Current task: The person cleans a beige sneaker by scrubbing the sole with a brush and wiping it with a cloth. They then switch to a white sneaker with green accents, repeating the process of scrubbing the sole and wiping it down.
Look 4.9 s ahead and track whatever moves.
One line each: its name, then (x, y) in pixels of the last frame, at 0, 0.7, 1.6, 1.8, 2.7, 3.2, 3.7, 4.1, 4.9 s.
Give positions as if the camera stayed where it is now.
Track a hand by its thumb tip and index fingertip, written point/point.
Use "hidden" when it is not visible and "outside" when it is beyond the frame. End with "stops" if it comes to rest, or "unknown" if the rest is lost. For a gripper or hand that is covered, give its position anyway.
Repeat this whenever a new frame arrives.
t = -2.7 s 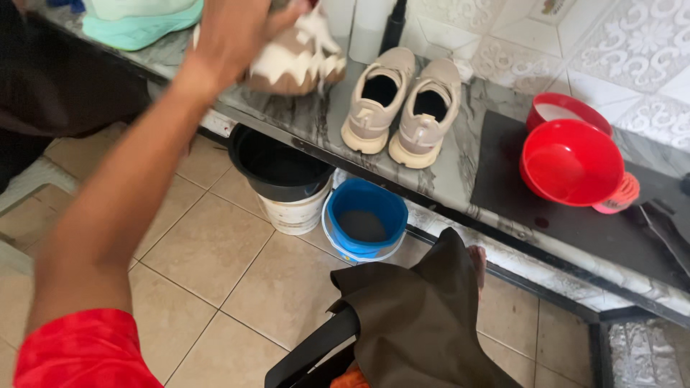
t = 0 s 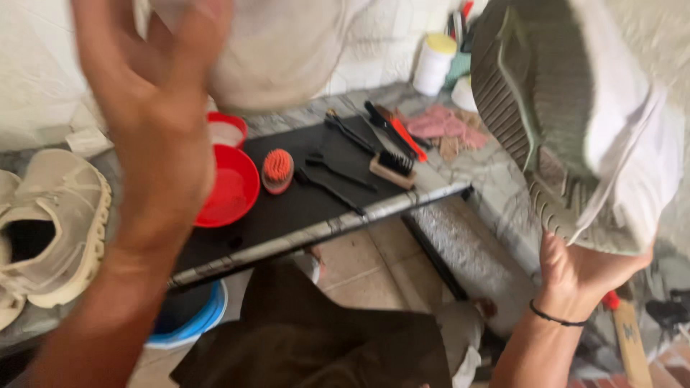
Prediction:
white sneaker with green lining: (577, 124) (499, 214) (394, 283) (410, 302) (341, 345) (300, 375) (322, 361) (316, 341) (265, 362)
white sneaker with green lining: hidden (330, 134) (326, 148) stops
dark brown leather sheet: (318, 339) (318, 339) (318, 339) (318, 339) (318, 339) (318, 339) (318, 339) (318, 339) outside
right hand: (649, 225)/(611, 160) (546, 286)/(528, 262) (462, 387)/(477, 330) outside outside outside outside outside (453, 329)/(461, 319)

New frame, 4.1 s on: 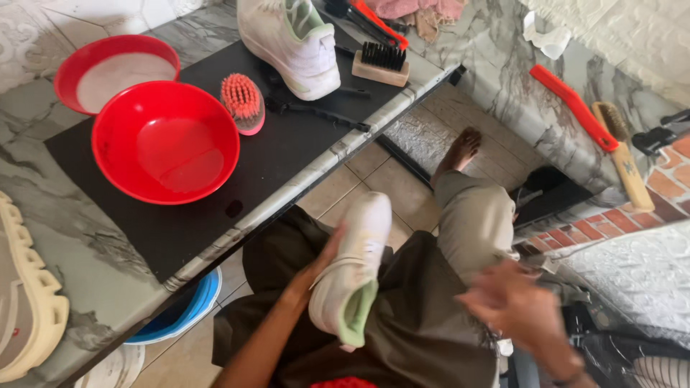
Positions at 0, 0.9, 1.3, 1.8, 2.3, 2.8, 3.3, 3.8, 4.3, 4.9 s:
white sneaker with green lining: (351, 267) (312, 306) (298, 316) (309, 297) (309, 297) (300, 300) (292, 300) (317, 301) (321, 303) (396, 279)
pink cloth: hidden hidden hidden (556, 353) (521, 342) (548, 349) (393, 326) (412, 205) (426, 193) (421, 319)
dark brown leather sheet: (394, 313) (393, 300) (435, 263) (373, 296) (369, 311) (374, 312) (403, 352) stops
left hand: (346, 228)/(378, 256) (278, 267)/(346, 270) (270, 281)/(350, 277) (275, 263)/(346, 272) (274, 270)/(341, 255) (267, 272)/(333, 254) (261, 274)/(326, 254) (272, 264)/(355, 290) (282, 272)/(348, 280) (413, 322)/(359, 237)
right hand: (464, 310)/(495, 287) (478, 210)/(479, 199) (607, 262)/(605, 260) (503, 324)/(507, 318) (479, 355)/(472, 329) (529, 346)/(532, 332) (393, 345)/(375, 336) (377, 212)/(392, 199) (412, 204)/(416, 192) (461, 319)/(452, 271)

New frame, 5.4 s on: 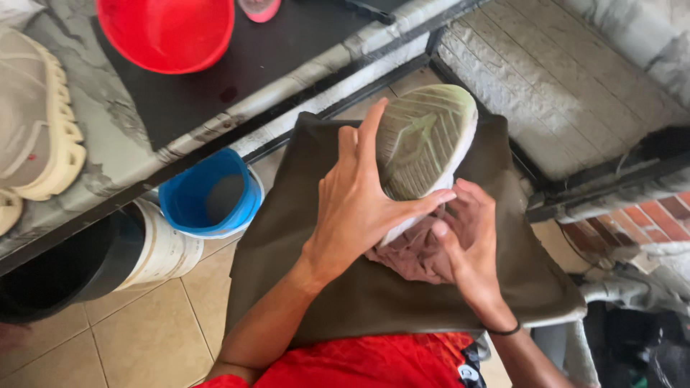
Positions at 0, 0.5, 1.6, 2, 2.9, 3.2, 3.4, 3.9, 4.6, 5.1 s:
white sneaker with green lining: (423, 151) (438, 174) (388, 207) (378, 205) (375, 203) (369, 200) (373, 192) (402, 219) (368, 248) (369, 242)
pink cloth: (418, 252) (418, 252) (418, 252) (418, 252) (418, 252) (418, 252) (418, 252) (427, 252) (437, 253) (443, 245)
left hand: (453, 208)/(384, 108) (458, 237)/(403, 131) (355, 195)/(377, 168) (323, 179)/(382, 165) (338, 197)/(359, 157) (338, 193)/(350, 156) (349, 184)/(345, 149) (317, 190)/(359, 163) (354, 173)/(388, 189) (356, 163)/(385, 174)
right hand: (439, 235)/(459, 188) (443, 228)/(455, 210) (449, 289)/(428, 242) (464, 313)/(444, 280) (441, 280)/(434, 268) (421, 296)/(433, 295) (422, 286)/(436, 247) (444, 243)/(440, 249) (425, 289)/(412, 275) outside

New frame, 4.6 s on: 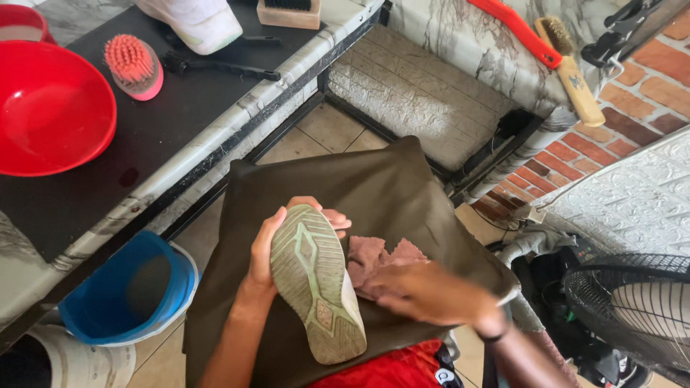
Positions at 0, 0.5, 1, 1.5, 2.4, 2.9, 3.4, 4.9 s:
white sneaker with green lining: (317, 280) (318, 275) (304, 252) (301, 247) (299, 253) (301, 255) (301, 254) (346, 268)
pink cloth: (382, 264) (398, 261) stops
long red-handled brush: (517, 28) (492, 5) outside outside outside outside outside (403, 212)
left hand: (284, 215)/(319, 220) (284, 205)/(313, 208) (284, 204)/(310, 207) (281, 203)/(306, 205) (278, 204)/(302, 206) (279, 204)/(304, 207) (279, 204)/(305, 207) (334, 219)/(366, 229)
right hand: (380, 300)/(365, 292) (496, 23)/outside outside (30, 43)/(32, 29) outside (82, 87)/(78, 81) (82, 94)/(79, 87) (419, 175)/(438, 201)

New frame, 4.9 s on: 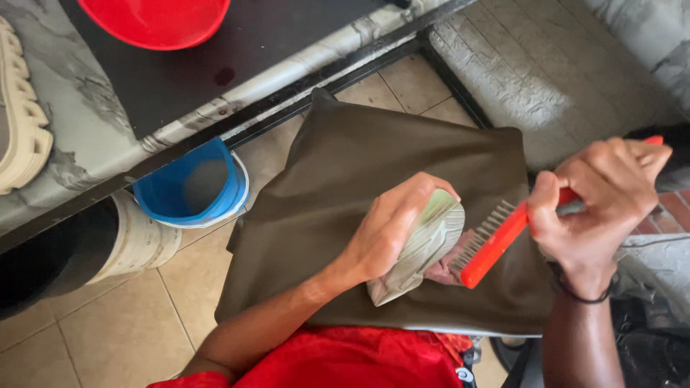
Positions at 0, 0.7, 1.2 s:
long red-handled brush: (528, 213) (512, 193) (516, 190)
right hand: (545, 172)/(555, 209) (529, 172)/(546, 204) (535, 175)/(557, 189)

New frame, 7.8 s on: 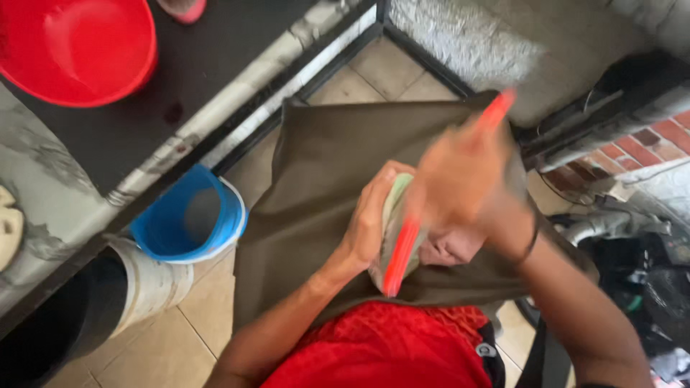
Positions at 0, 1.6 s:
long red-handled brush: (426, 199) (462, 146)
right hand: (512, 94)/(492, 149) (446, 166)/(455, 169)

